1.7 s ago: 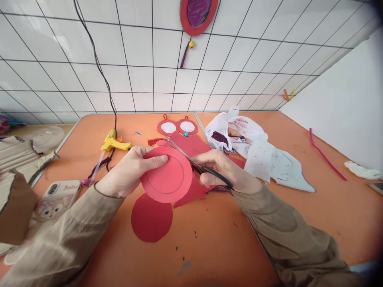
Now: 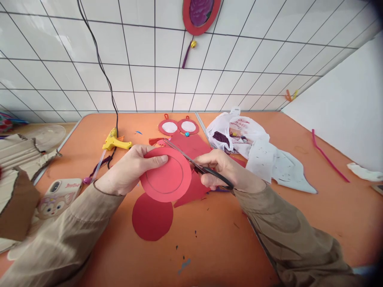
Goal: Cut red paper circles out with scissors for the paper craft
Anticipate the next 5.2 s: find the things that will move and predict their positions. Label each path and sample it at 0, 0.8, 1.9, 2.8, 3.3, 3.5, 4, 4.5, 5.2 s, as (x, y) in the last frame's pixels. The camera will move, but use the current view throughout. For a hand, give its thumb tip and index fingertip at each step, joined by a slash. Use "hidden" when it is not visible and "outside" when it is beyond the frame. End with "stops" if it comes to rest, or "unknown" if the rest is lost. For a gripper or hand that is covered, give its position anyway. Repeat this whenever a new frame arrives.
red paper disc with drawn circle: (166, 175) (164, 176) (170, 166) (168, 164) stops
black-handled scissors: (196, 164) (196, 166) (199, 144) (197, 157) stops
left hand: (172, 157)/(175, 161) (172, 159)/(177, 161) (174, 157)/(177, 158) (169, 154)/(170, 157) (170, 155)/(170, 159) (168, 153)/(169, 157) stops
right hand: (195, 183)/(191, 179) (197, 187)/(188, 178) (184, 162)/(187, 153) (209, 168)/(198, 176) (209, 170)/(201, 176) (209, 171)/(197, 174) (206, 171)/(197, 174) (205, 171)/(198, 174) (201, 170)/(201, 174)

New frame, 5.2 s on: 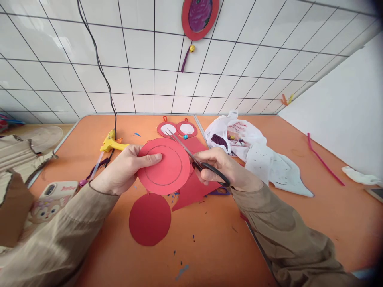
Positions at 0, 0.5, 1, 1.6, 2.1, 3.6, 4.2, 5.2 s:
red paper disc with drawn circle: (164, 166) (163, 166) (162, 167) (160, 167) (161, 168) (164, 158) (169, 159) (168, 161)
black-handled scissors: (195, 161) (195, 161) (195, 161) (195, 162) (200, 142) (187, 140) (196, 134) (195, 132)
left hand: (165, 155)/(166, 158) (165, 155)/(167, 158) (164, 155)/(166, 158) (163, 156)/(165, 159) (164, 158)/(166, 160) (159, 145)/(160, 149) (167, 156)/(167, 155) (166, 154)/(167, 154)
right hand: (199, 174)/(199, 177) (197, 176)/(196, 178) (193, 176)/(185, 171) (194, 178)/(187, 172) (192, 161)/(189, 153) (177, 152)/(185, 153) (183, 149)/(184, 142) (183, 148)/(182, 137)

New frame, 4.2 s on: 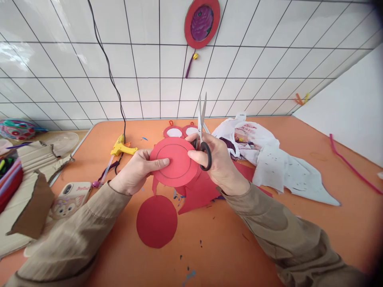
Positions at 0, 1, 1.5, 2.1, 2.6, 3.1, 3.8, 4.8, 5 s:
red paper disc with drawn circle: (174, 162) (174, 164) (173, 156) (169, 156) (171, 162) (175, 154) stops
left hand: (172, 158)/(173, 158) (172, 157)/(173, 156) (171, 156)/(173, 153) (168, 152)/(171, 149) (171, 158)/(173, 157) (173, 156)/(173, 158) (167, 149)/(169, 150) (169, 153)/(168, 154) (171, 154)/(171, 155)
right hand: (188, 152)/(189, 145) (188, 151)/(187, 140) (190, 148)/(189, 138) (195, 159)/(194, 156) (191, 154)/(190, 146) (191, 149)/(194, 144) (190, 154)/(192, 151) (193, 147)/(194, 145) (192, 146)/(192, 143)

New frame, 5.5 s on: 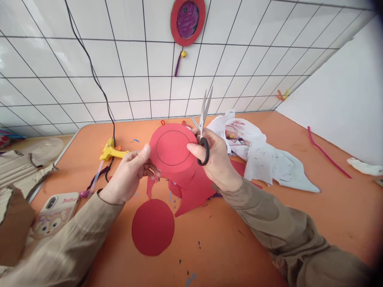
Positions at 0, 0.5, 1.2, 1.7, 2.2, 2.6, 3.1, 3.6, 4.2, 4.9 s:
red paper disc with drawn circle: (173, 147) (172, 153) (172, 157) (170, 150) (163, 145) (167, 150) (167, 146) (168, 143) (169, 142) (169, 146)
black-handled scissors: (201, 132) (198, 134) (197, 135) (200, 134) (191, 142) (196, 138) (199, 136) stops
left hand: (156, 147)/(163, 165) (164, 162)/(164, 166) (155, 150)/(151, 166) (166, 160)/(168, 160) (155, 147)/(155, 152) (158, 150)/(159, 157) (167, 162)/(164, 170) (171, 163)/(168, 168) (162, 158)/(162, 163) (169, 162)/(170, 164)
right hand: (187, 146)/(190, 140) (185, 150)/(189, 145) (185, 150)/(189, 146) (185, 148)/(189, 143) (180, 158)/(184, 154) (183, 153)/(189, 151) (184, 150)/(190, 148) (180, 155)/(188, 152) (182, 153)/(186, 149) (184, 151)/(188, 146)

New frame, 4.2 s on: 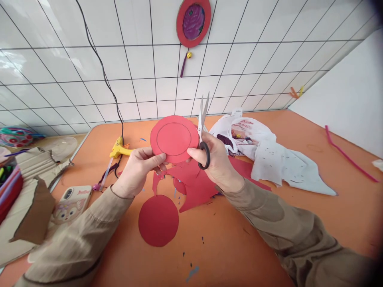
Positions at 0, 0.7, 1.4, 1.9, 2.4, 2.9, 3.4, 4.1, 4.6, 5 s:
red paper disc with drawn circle: (174, 140) (174, 143) (169, 144) (168, 140) (142, 122) (129, 130) (145, 123) (146, 125) (151, 131) (157, 134)
black-handled scissors: (200, 136) (203, 137) (203, 137) (197, 143) (192, 149) (176, 180) (174, 181) (174, 177) stops
left hand: (167, 155)/(168, 159) (174, 159)/(174, 161) (171, 159)/(170, 162) (175, 159)/(174, 160) (153, 142)/(153, 144) (150, 142)/(149, 143) (155, 144)/(154, 145) (158, 145)/(158, 144) stops
right hand: (187, 151)/(190, 147) (188, 149)/(192, 144) (187, 151)/(189, 146) (182, 157)/(185, 152) (200, 158)/(183, 164) (196, 186)/(170, 207) (190, 185)/(168, 203) (189, 180)/(165, 198) (189, 175)/(166, 193) (188, 176)/(168, 194)

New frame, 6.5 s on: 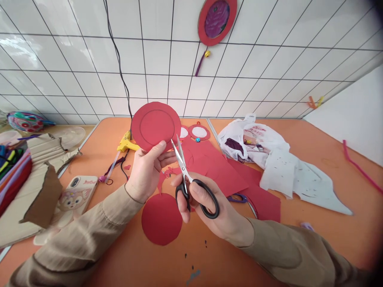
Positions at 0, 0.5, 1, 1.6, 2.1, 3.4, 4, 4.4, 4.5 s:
red paper disc with drawn circle: (156, 127) (155, 127) (153, 128) (147, 117) (145, 117) (145, 117) (149, 122) stops
black-handled scissors: (185, 173) (184, 173) (183, 174) (185, 162) (183, 160) (188, 160) stops
left hand: (169, 139)/(170, 142) (163, 135)/(164, 134) (161, 135)/(158, 131) (157, 123)/(153, 117) (157, 122)/(153, 118) (145, 119)/(144, 115) (149, 125)/(145, 113) (151, 124)/(147, 120) (151, 122)/(149, 115)
right hand: (189, 181)/(176, 189) (187, 183)/(177, 189) (186, 187)/(176, 191) (185, 170)/(171, 171) (179, 170)/(169, 170) (183, 173)/(178, 175) stops

